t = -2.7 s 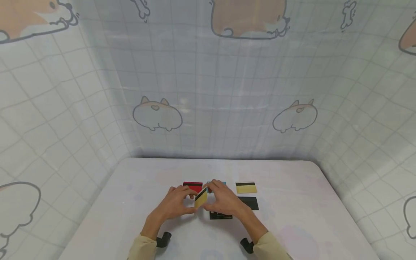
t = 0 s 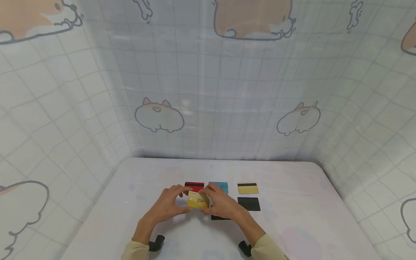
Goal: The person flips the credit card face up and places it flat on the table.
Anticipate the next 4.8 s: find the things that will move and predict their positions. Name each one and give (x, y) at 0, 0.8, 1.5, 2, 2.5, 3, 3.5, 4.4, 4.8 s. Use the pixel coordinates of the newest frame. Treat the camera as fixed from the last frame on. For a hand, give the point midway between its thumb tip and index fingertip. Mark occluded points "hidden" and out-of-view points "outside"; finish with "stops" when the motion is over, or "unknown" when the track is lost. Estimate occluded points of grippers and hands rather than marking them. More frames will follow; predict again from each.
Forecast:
gold VIP credit card: (198, 200) (195, 202) (191, 209) (187, 215) stops
left hand: (186, 202) (181, 205) (177, 212) (174, 219) (175, 218) (176, 216) (176, 219) (175, 220) (181, 206)
right hand: (193, 204) (192, 207) (191, 213) (187, 219) (187, 219) (189, 217) (189, 219) (188, 221) (190, 202)

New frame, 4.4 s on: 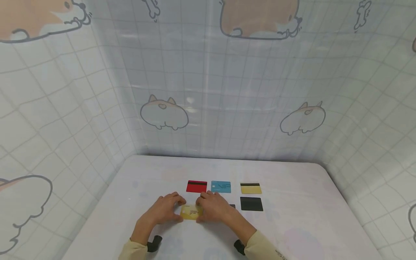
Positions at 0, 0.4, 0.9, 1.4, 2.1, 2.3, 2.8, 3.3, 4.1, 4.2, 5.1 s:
left hand: (177, 215) (183, 201) (182, 183) (183, 184) (183, 187) (184, 189) (183, 192) (184, 191) (185, 189) (186, 190) (191, 192)
right hand: (190, 216) (192, 198) (198, 186) (199, 185) (198, 188) (198, 189) (198, 192) (199, 192) (198, 185) stops

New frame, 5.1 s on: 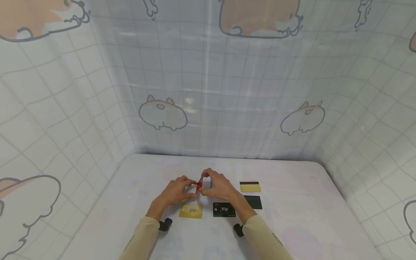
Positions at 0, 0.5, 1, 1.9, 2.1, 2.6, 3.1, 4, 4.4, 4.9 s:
red and white credit card: (199, 186) (201, 182) (202, 184) (202, 188) (202, 189) (201, 190) (198, 190) (189, 195) stops
left hand: (190, 193) (191, 192) (188, 190) (190, 191) (189, 192) (188, 193) (183, 193) (174, 198) stops
right hand: (195, 185) (193, 185) (191, 186) (192, 190) (192, 191) (192, 192) (194, 192) (186, 198) stops

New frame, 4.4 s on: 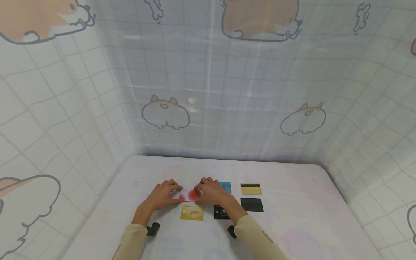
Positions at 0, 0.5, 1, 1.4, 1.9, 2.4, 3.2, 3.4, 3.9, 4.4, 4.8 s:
left hand: (176, 198) (176, 196) (176, 196) (175, 197) (175, 197) (176, 192) (201, 191) (205, 191) (209, 188) stops
right hand: (188, 198) (189, 196) (189, 196) (189, 197) (188, 198) (197, 191) (218, 190) (221, 190) (223, 189) stops

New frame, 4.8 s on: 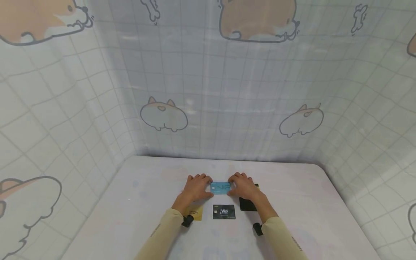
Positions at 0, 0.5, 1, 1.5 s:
blue VIP credit card: (220, 188) (216, 179) (217, 179) (212, 184)

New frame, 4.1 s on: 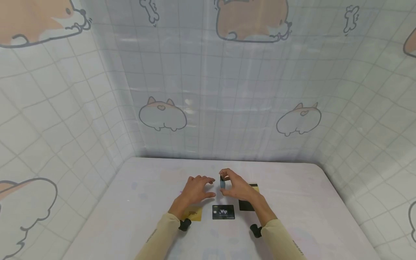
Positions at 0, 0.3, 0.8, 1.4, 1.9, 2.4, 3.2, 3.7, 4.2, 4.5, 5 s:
blue VIP credit card: (222, 183) (223, 185) (221, 187) (221, 188) (220, 189) (220, 191) (219, 189) (219, 189) (219, 191) (219, 193) (218, 195)
right hand: (215, 183) (213, 186) (213, 188) (213, 189) (216, 191) (218, 194) (216, 191) (218, 191) (218, 194) stops

